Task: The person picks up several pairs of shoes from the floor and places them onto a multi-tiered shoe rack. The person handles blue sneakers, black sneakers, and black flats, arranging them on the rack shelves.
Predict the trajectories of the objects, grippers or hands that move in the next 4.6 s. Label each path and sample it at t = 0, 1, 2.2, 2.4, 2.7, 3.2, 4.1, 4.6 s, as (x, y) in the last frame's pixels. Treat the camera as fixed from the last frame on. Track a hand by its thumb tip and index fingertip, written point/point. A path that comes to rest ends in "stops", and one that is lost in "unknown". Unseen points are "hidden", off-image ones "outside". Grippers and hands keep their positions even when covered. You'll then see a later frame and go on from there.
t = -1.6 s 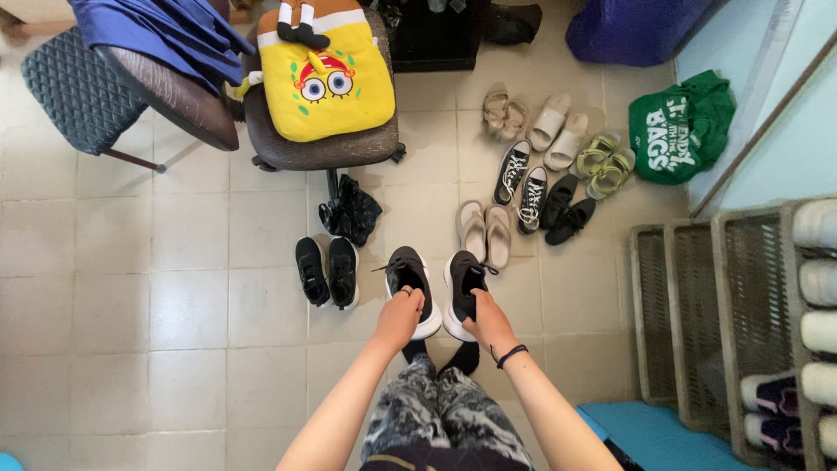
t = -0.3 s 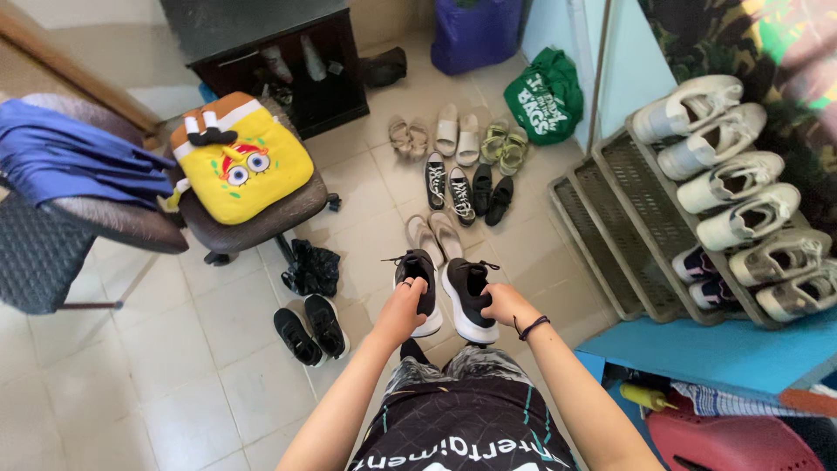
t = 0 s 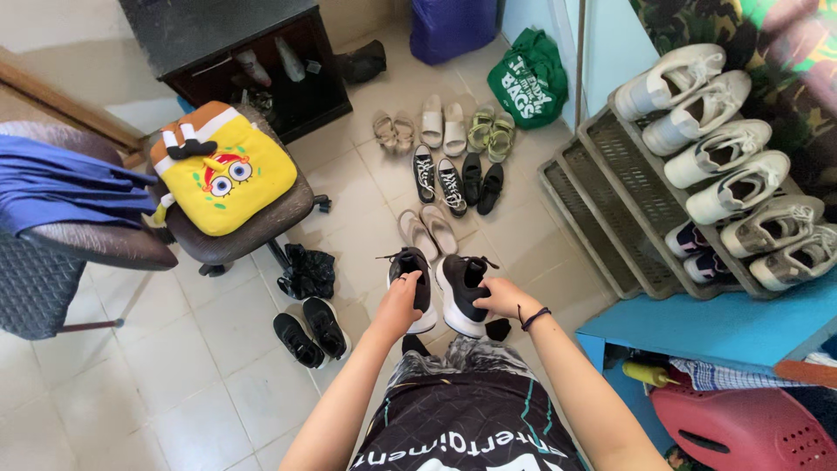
black sneaker with thick white sole: (412, 283) (458, 278) (495, 277) stops
black sneaker with thick white sole: (463, 293) (524, 268) (555, 258) (563, 258) (574, 261) (595, 261) (599, 259) (588, 264)
left hand: (419, 315)/(419, 273) (486, 242)/(498, 215) (521, 246)/(532, 230) (532, 245)/(543, 230) (538, 246)/(549, 234) (551, 240)/(561, 231) (520, 247)/(526, 246) (490, 260)/(509, 256)
right hand: (477, 305)/(480, 297) (532, 282)/(531, 270) (565, 277)/(565, 263) (570, 279)/(573, 262) (579, 283)/(583, 268) (589, 287)/(598, 273) (580, 285)/(594, 278) (566, 287)/(579, 283)

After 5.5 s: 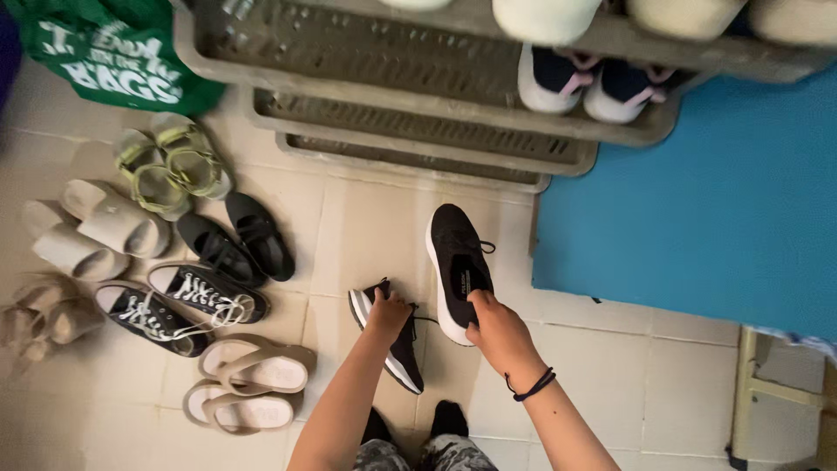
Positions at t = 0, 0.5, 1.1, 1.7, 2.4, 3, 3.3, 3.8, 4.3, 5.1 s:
black sneaker with thick white sole: (394, 339) (389, 345) (314, 392) (263, 404) outside hidden hidden hidden outside outside
black sneaker with thick white sole: (459, 271) (459, 274) (472, 306) (476, 359) (513, 421) (536, 394) (535, 322) (521, 223) (511, 116) (501, 87)
left hand: (394, 321)/(404, 308) (387, 315)/(385, 306) (304, 387)/(299, 385) (274, 427)/(274, 421) outside/(278, 448) outside/(278, 424) outside/(287, 415) (317, 421)/(317, 373) (332, 261)/(356, 232) (378, 159)/(397, 135)
right hand: (472, 326)/(473, 302) (470, 323)/(472, 303) (490, 370)/(493, 341) (495, 469)/(507, 415) outside outside/(596, 468) (547, 463)/(572, 398) (536, 368)/(549, 324) (501, 247)/(520, 206) (508, 133)/(515, 104)

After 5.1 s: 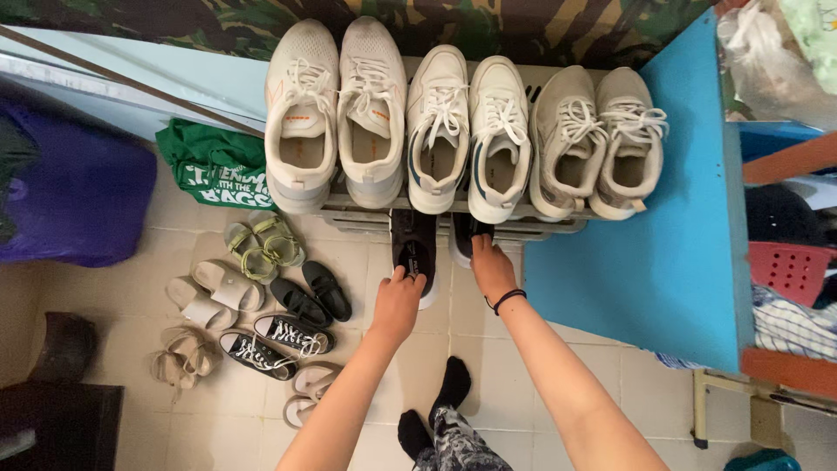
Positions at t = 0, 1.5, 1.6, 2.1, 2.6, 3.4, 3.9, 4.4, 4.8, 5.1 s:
black sneaker with thick white sole: (413, 243) (413, 230) (414, 230) (415, 223) (417, 223) (412, 221) (410, 216) stops
black sneaker with thick white sole: (469, 234) (457, 222) (458, 223) (459, 220) (459, 219) (454, 221) (452, 221) (454, 211) stops
left hand: (409, 297)/(417, 284) (410, 275)/(417, 262) (412, 273)/(418, 259) (421, 250)/(426, 235) (421, 250)/(421, 229) (411, 230)/(403, 214) (414, 221)/(416, 226) (418, 236)/(401, 214) (409, 283)/(408, 275) (397, 303)/(396, 296)
right hand: (476, 259)/(478, 244) (468, 237)/(473, 223) (470, 243)/(480, 223) (469, 260)/(475, 224) (468, 248)/(472, 216) (464, 222)/(467, 216) (463, 224)/(468, 226) (465, 230)/(478, 218) (458, 264)/(467, 251) (441, 291)/(450, 274)

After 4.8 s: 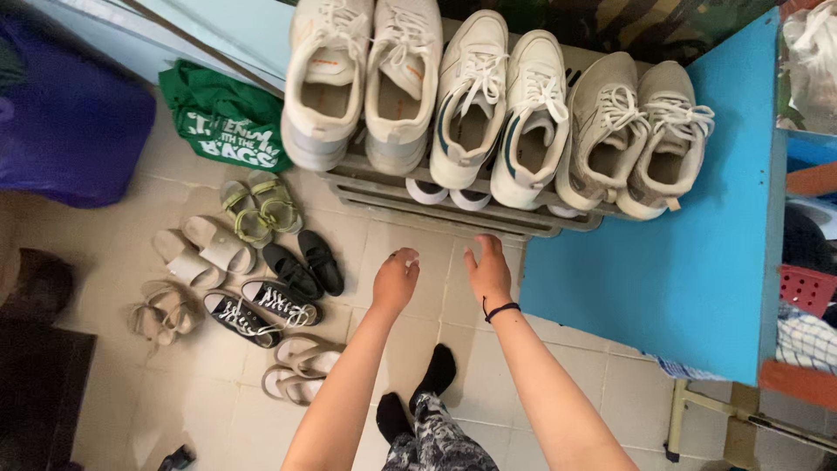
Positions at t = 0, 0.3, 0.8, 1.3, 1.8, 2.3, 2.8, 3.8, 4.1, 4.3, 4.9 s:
left hand: (415, 263)/(414, 255) (402, 281)/(401, 274) (370, 321)/(365, 311) (314, 404)/(309, 390) (272, 457)/(265, 443) outside outside outside outside outside outside
right hand: (467, 251)/(478, 239) (449, 275)/(460, 259) (416, 329)/(425, 299) (374, 406)/(379, 371) (352, 435)/(351, 399) (344, 436)/(333, 401) (335, 444)/(313, 415) (365, 457)/(333, 442) outside outside outside

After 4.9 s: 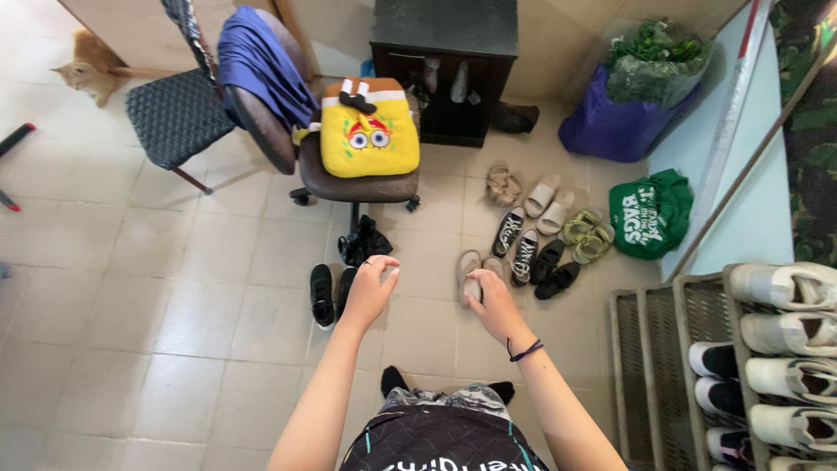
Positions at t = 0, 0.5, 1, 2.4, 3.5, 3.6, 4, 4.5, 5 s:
left hand: (397, 272)/(395, 265) (365, 278)/(364, 272) (353, 264)/(352, 256) (286, 231)/(283, 226) (218, 254)/(220, 246) (221, 257)/(224, 249) (237, 270)/(239, 262) (253, 302)/(253, 293) (249, 332)/(249, 321)
right hand: (467, 295)/(471, 276) (433, 297)/(437, 277) (418, 281)/(421, 262) (358, 230)/(354, 212) (301, 276)/(304, 258) (302, 279)/(305, 261) (312, 292)/(316, 273) (338, 327)/(342, 309) (331, 344)/(335, 324)

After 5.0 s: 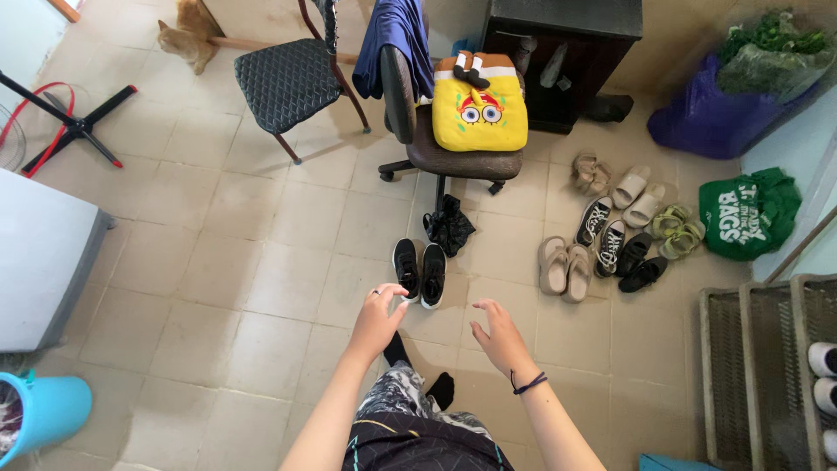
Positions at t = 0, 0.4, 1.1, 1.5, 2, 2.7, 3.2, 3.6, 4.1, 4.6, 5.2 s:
black lace-up sneaker with white trim: (405, 268) (405, 268) (405, 268) (405, 268) (405, 268) (405, 268) (387, 273) (389, 279) (378, 286) (388, 284) (371, 293)
black lace-up sneaker with white trim: (433, 275) (433, 275) (433, 275) (433, 275) (433, 275) (433, 275) (408, 281) (409, 285) (414, 295) (415, 292) (418, 305)
left hand: (405, 305)/(404, 295) (400, 319)/(399, 308) (404, 337)/(404, 329) (396, 322)/(397, 314) (398, 323)/(397, 315) (389, 338)/(391, 321) (388, 336)/(392, 325) (382, 338)/(387, 338) (363, 362)/(370, 359) (380, 359)/(386, 359) (384, 370)/(385, 353)
right hand: (473, 325)/(477, 306) (464, 338)/(466, 322) (437, 338)/(437, 324) (434, 333)/(434, 323) (418, 342)/(418, 334) (409, 345)/(413, 331) (411, 343)/(414, 335) (415, 349)/(415, 348) (413, 367)/(419, 366) (415, 369)/(423, 367) (418, 375)/(427, 372)

